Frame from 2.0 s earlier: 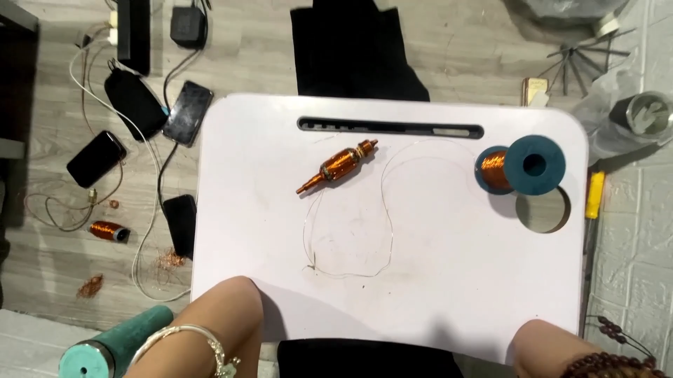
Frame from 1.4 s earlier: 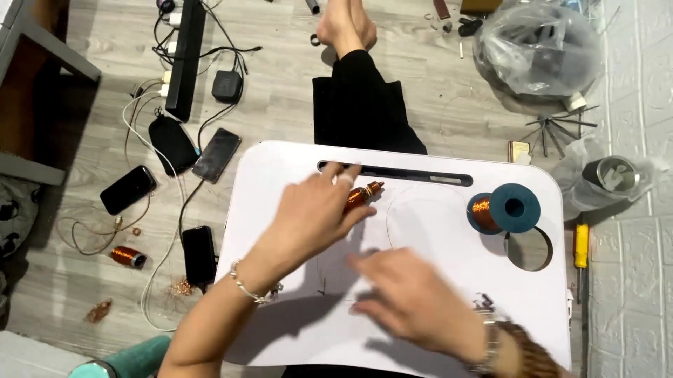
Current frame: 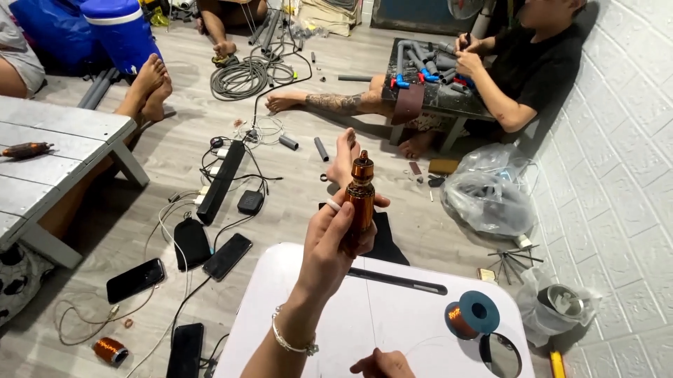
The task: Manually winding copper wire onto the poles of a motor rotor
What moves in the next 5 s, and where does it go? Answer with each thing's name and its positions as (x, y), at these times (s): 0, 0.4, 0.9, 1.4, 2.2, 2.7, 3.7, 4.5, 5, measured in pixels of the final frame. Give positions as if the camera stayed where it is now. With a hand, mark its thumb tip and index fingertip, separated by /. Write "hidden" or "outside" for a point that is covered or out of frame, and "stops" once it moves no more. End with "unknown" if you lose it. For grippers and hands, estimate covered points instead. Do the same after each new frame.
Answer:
copper-wound motor rotor: (359, 208) (372, 210) (377, 219) (402, 246) (417, 268) (403, 268) (358, 215) (374, 230) (381, 229)
left hand: (352, 209)/(373, 188) (365, 216)/(369, 173) (386, 238)/(383, 190) (417, 264)/(425, 226) (426, 285)/(442, 250) (419, 285)/(429, 243) (355, 226)/(361, 183) (387, 243)/(392, 201) (392, 244)/(403, 205)
right hand: (375, 346)/(354, 371) (364, 347)/(358, 363) (382, 341)/(381, 275) (409, 269)/(391, 274) (405, 282)/(396, 281) (390, 276)/(379, 274) (401, 326)/(379, 305) (369, 315)/(356, 305) (391, 291)/(379, 293)

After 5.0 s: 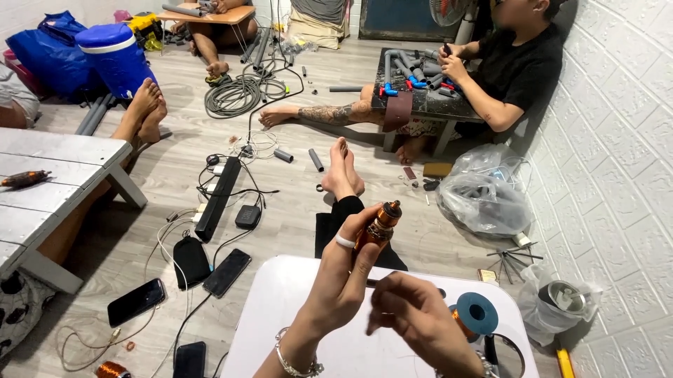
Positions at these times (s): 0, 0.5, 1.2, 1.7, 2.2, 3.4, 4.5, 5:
copper-wound motor rotor: (374, 235) (395, 253) (389, 277) (397, 290) (404, 292) (418, 324) (428, 322) (427, 322)
thin copper wire strand: hidden (416, 280) (448, 273) (456, 296) hidden hidden hidden hidden
left hand: (377, 246)/(385, 207) (391, 257)/(409, 226) (410, 296)/(411, 262) (407, 304)/(411, 271) (413, 302)/(413, 278) (419, 331)/(422, 307) (419, 334)/(438, 308) (420, 345)/(438, 311)
right hand: (383, 294)/(372, 297) (435, 299)/(422, 295) (466, 289)/(459, 279) (476, 302)/(474, 290) (475, 317)/(467, 303) (442, 351)/(458, 327) (442, 345)/(456, 320) (443, 345)/(457, 322)

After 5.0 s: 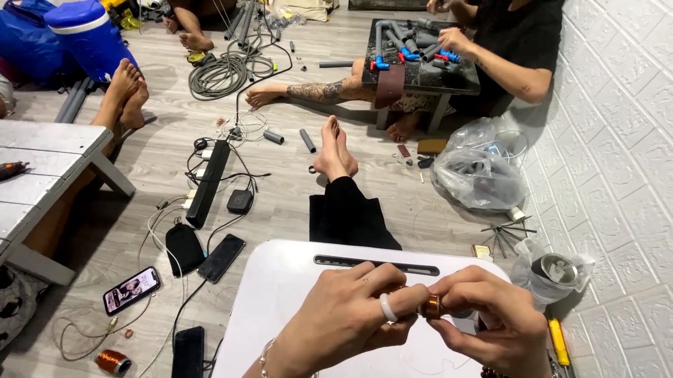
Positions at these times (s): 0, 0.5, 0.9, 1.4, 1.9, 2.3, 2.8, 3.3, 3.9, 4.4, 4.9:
copper-wound motor rotor: (414, 306) (411, 297) (395, 282) (386, 279) (380, 283) (406, 278) (402, 268) (403, 273) (393, 281) (391, 292) (390, 298)
thin copper wire strand: hidden hidden hidden hidden (444, 274) (454, 258) (460, 248) (455, 247) (456, 254) (458, 264) (458, 272)
left hand: (408, 328)/(425, 295) (407, 322)/(424, 287) (401, 299)/(412, 271) (397, 291)/(405, 265) (408, 294)/(412, 272) (406, 263)/(426, 270) (400, 255)/(423, 258) (404, 264)/(424, 263) (415, 295)/(416, 275) (412, 308)/(410, 279) (403, 318)/(402, 280)
right hand: (431, 327)/(445, 304) (428, 318)/(438, 289) (433, 304)/(438, 271) (448, 299)/(454, 285) (452, 284)/(460, 274) (464, 260)/(469, 256) (468, 253)/(475, 252) (467, 247)/(472, 247) (466, 253)/(472, 253) (464, 269)/(471, 261) (464, 281)/(473, 270)

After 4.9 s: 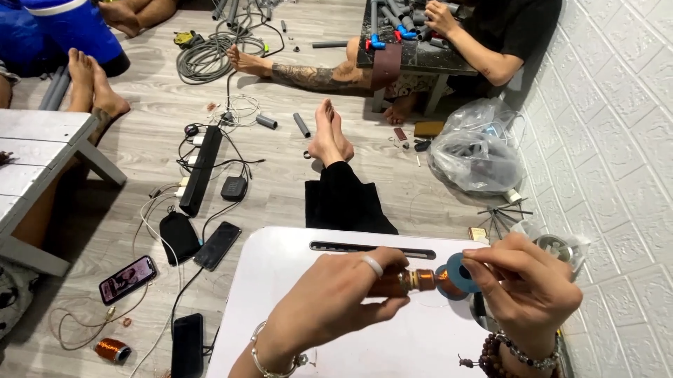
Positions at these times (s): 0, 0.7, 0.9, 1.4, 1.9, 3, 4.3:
copper-wound motor rotor: (389, 283) (404, 296) (405, 298) (407, 323) (392, 309) (403, 294) (402, 289)
thin copper wire strand: (457, 256) (437, 281) (434, 290) (426, 285) (416, 272) (415, 282) (414, 276)
left hand: (402, 303)/(401, 265) (412, 317)/(404, 283) (410, 318)/(403, 287) (412, 341)/(408, 307) (397, 327)/(406, 289) (399, 301)/(401, 284) (390, 302)/(399, 281)
right hand: (464, 266)/(474, 255) (443, 287)/(449, 275) (439, 297)/(445, 290) (429, 270)/(435, 262) (421, 265)/(424, 260) (419, 291)/(420, 280) (421, 282)/(419, 275)

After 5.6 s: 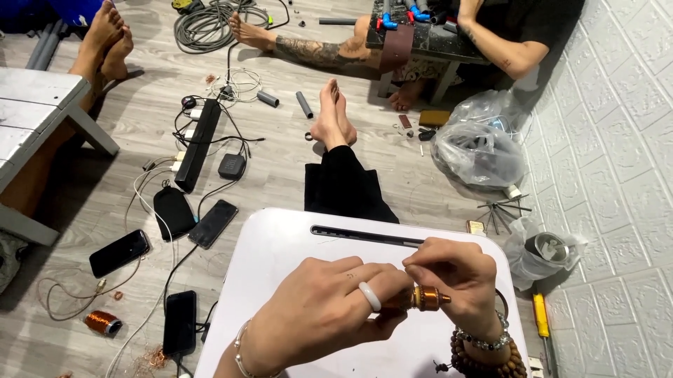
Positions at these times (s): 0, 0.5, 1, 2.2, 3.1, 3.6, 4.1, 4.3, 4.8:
copper-wound motor rotor: (403, 298) (401, 270) (404, 269) (410, 309) (410, 276) (408, 289) (406, 306) (398, 271) (391, 265)
thin copper wire strand: (408, 273) (406, 267) (413, 281) (421, 289) (426, 270) (424, 275) (420, 274) (418, 273) (414, 272)
left hand: (394, 312)/(408, 281) (387, 294)/(402, 256) (392, 291)/(410, 263) (403, 324)/(413, 294) (406, 285)/(404, 265) (403, 305)/(400, 283) (400, 317)/(424, 282) (396, 287)/(412, 253) (381, 280)/(393, 259)
right hand: (411, 273)/(408, 267) (405, 279)/(402, 270) (419, 293)/(423, 286) (428, 288)/(424, 283) (431, 275)/(434, 269) (429, 281)/(429, 276) (425, 283)/(419, 281) (427, 272)/(422, 257) (427, 280)/(425, 277)

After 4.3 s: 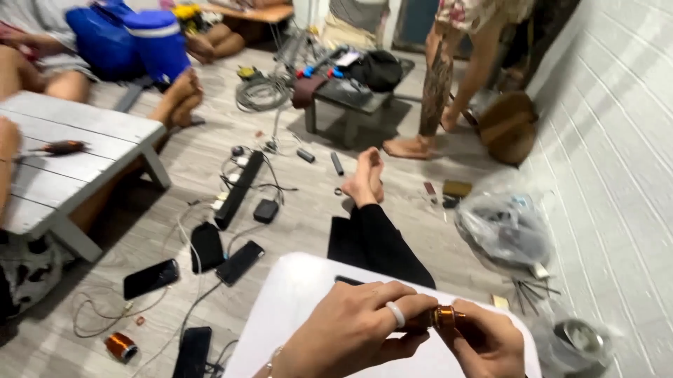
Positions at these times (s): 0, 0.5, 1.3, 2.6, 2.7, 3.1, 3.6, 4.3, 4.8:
copper-wound motor rotor: (421, 318) (413, 314) (423, 333) (428, 345) (430, 335) (411, 296) (426, 328) (431, 329) (422, 341)
thin copper wire strand: (438, 328) (435, 326) (438, 325) (437, 330) (434, 325) (425, 314) (437, 323) stops
left hand: (418, 334)/(434, 302) (403, 329)/(415, 309) (419, 343)/(417, 325) (416, 352)/(436, 323) (417, 344)/(440, 318) (410, 311)/(416, 278) (423, 332)/(425, 316) (423, 345)/(440, 312) (410, 359)/(421, 333)
right hand: (447, 332)/(442, 316) (446, 337)/(445, 333) (446, 334)/(446, 326) (442, 330)/(439, 324) (437, 327)/(433, 323) (431, 332)/(430, 325) (442, 330)/(442, 322) (443, 334)/(438, 326) (441, 318)/(436, 315)

